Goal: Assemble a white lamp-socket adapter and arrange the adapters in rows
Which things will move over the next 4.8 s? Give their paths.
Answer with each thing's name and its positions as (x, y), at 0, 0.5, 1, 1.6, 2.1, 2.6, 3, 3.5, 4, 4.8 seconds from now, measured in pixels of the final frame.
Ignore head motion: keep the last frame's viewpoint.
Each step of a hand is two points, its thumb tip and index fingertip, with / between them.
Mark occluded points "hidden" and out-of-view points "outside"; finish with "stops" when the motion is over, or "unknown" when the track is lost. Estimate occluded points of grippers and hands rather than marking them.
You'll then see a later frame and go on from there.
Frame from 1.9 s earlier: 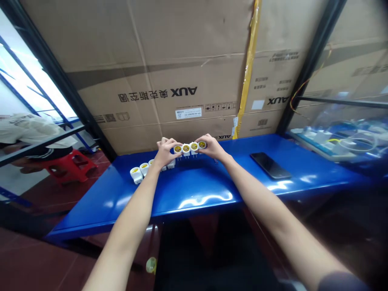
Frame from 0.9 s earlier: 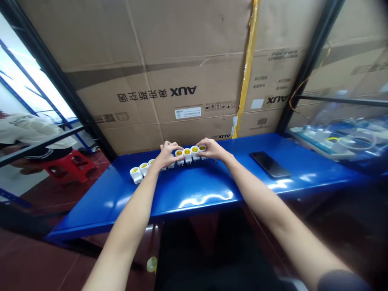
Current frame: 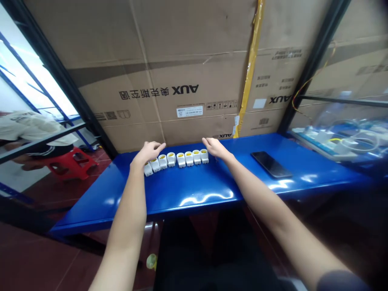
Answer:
white lamp-socket adapter: (155, 165) (155, 165) (155, 165) (155, 165) (155, 165) (155, 165) (155, 165) (154, 166) (166, 159) (174, 157)
white lamp-socket adapter: (162, 162) (162, 162) (162, 162) (165, 171) (167, 173) (170, 171) stops
white lamp-socket adapter: (172, 159) (172, 159) (172, 159) (172, 159) (172, 159) (172, 159) (172, 159) (172, 159) (174, 157) (182, 156)
white lamp-socket adapter: (181, 159) (181, 159) (181, 159) (181, 159) (180, 162) (180, 170) stops
white lamp-socket adapter: (189, 158) (189, 158) (189, 158) (189, 159) (189, 163) (189, 168) stops
left hand: (167, 145)/(165, 150) (170, 163)/(170, 155) (166, 163)/(167, 157) (168, 174)/(170, 167) (167, 177)/(169, 168) (172, 176)/(173, 166) (155, 139)/(156, 148) (161, 164)/(159, 155) (169, 160)/(170, 154) (149, 171)/(149, 162)
right hand: (202, 139)/(203, 148) (202, 139)/(206, 147) (200, 141)/(203, 148) (182, 159)/(182, 150) (182, 163)/(181, 153) (181, 171)/(182, 164) (187, 144)/(190, 150) (201, 156)/(197, 148) (194, 157)/(191, 151) (194, 140)/(197, 147)

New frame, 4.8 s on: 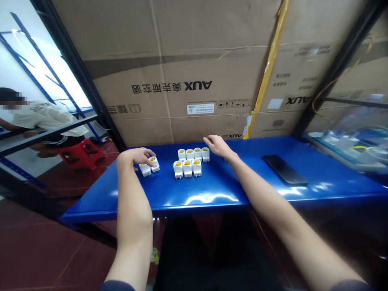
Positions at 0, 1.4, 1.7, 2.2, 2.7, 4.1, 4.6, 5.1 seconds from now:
white lamp-socket adapter: (145, 169) (175, 153) (175, 153) (174, 154) (164, 161) (184, 165) stops
white lamp-socket adapter: (154, 164) (182, 153) stops
white lamp-socket adapter: (182, 154) (190, 152) stops
white lamp-socket adapter: (190, 154) (198, 152) stops
white lamp-socket adapter: (198, 154) (205, 151) stops
left hand: (157, 166)/(157, 157) (182, 155)/(181, 149) (181, 155)/(180, 148) (182, 158)/(182, 144) (166, 163)/(167, 156) (184, 149)/(179, 153) (178, 139)/(180, 146) (184, 147)/(186, 149)
right hand: (204, 139)/(206, 145) (207, 153)/(206, 147) (206, 153)/(205, 147) (206, 147)/(206, 142) (207, 141)/(208, 141) (205, 153)/(209, 154) (216, 139)/(213, 142) (211, 144)/(206, 146)

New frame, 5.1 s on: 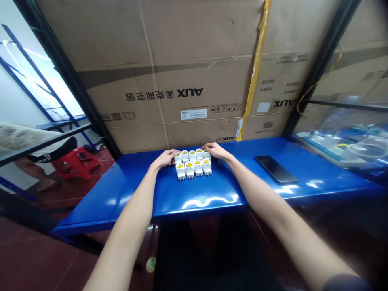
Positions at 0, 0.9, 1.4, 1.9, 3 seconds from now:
white lamp-socket adapter: (180, 170) (180, 170) (180, 170) (180, 170) (169, 161)
left hand: (180, 152)/(182, 154) (187, 154)/(183, 152) (191, 158)/(189, 153) (190, 154)/(188, 151) (170, 162)/(170, 157)
right hand: (206, 148)/(201, 150) (198, 156)/(198, 150) (196, 158)/(196, 153) (196, 153)/(197, 150) (193, 170)/(190, 160)

